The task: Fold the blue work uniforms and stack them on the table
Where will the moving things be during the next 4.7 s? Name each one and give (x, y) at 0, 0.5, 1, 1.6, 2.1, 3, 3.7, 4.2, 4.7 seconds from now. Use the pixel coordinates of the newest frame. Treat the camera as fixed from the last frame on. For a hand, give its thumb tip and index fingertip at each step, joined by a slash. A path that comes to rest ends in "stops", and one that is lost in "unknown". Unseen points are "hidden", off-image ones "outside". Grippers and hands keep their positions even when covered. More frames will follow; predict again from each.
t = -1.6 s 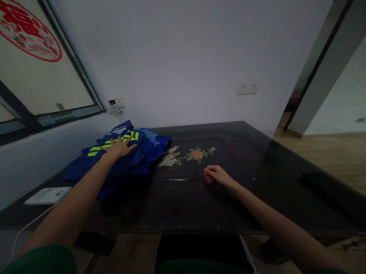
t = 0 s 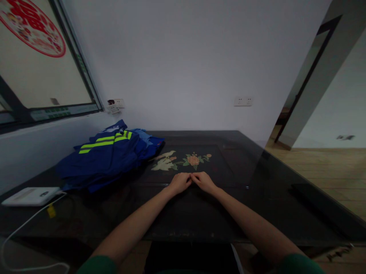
left hand: (191, 178)/(192, 179) (189, 181)/(190, 182) (189, 180)/(190, 182) (188, 180)/(190, 182) (189, 180)/(191, 181) (146, 151)/(149, 147) (147, 147)/(148, 145) (103, 167)/(102, 150) (86, 179)/(105, 165)
right hand: (190, 174)/(190, 180) (188, 177)/(191, 184) (188, 177)/(190, 183) (188, 178)/(190, 183) (188, 178)/(189, 183) (188, 183)/(192, 189) stops

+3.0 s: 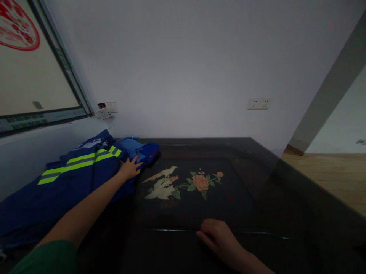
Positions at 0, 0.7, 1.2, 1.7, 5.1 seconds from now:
blue work shirt with reflective stripes: (71, 179) (71, 179) (71, 179) (71, 179) (214, 264)
left hand: (141, 169)/(144, 163) (141, 166)/(143, 161) (74, 203)/(75, 178) (40, 231)/(76, 202) unknown
right hand: (198, 233)/(203, 242) (198, 232)/(204, 243) (198, 229)/(204, 240) (198, 230)/(203, 240) (246, 203)/(245, 198)

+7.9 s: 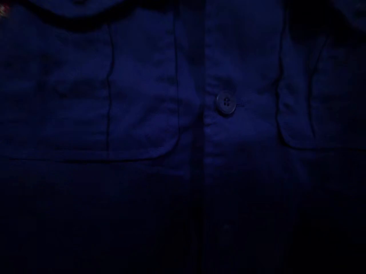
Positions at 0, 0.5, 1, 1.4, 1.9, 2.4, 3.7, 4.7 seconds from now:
blue work shirt with reflective stripes: hidden (202, 163) (202, 162) (207, 156) (206, 170) (204, 177) (202, 176) (200, 164)

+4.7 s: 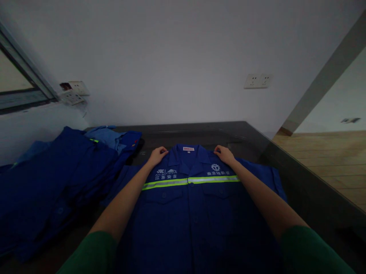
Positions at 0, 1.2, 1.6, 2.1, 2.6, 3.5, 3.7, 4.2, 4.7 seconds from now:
left hand: (168, 152)/(167, 153) (173, 151)/(173, 151) (173, 150)/(175, 148) (176, 148)/(177, 149) (175, 148)/(177, 146) (172, 151)/(173, 152) (171, 150)/(172, 152) (171, 152)/(172, 150) (182, 157)/(182, 149)
right hand: (215, 152)/(215, 152) (206, 150)/(203, 150) (206, 150)/(204, 150) (207, 148)/(204, 150) (207, 148)/(203, 148) (207, 150)/(206, 150) (208, 151)/(207, 151) (209, 150)/(208, 149) (194, 156)/(195, 149)

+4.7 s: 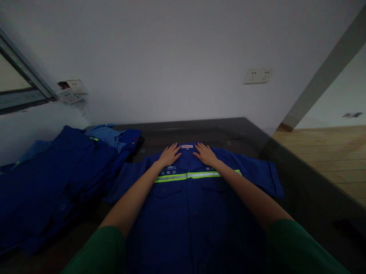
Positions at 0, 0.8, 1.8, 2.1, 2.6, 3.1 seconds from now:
left hand: (181, 153)/(181, 146) (183, 161)/(179, 151) (142, 170)/(144, 161) unknown
right hand: (193, 152)/(195, 145) (187, 166)/(188, 155) (188, 164)/(189, 154) (180, 190)/(180, 174) (180, 181)/(181, 169) (170, 263)/(165, 233)

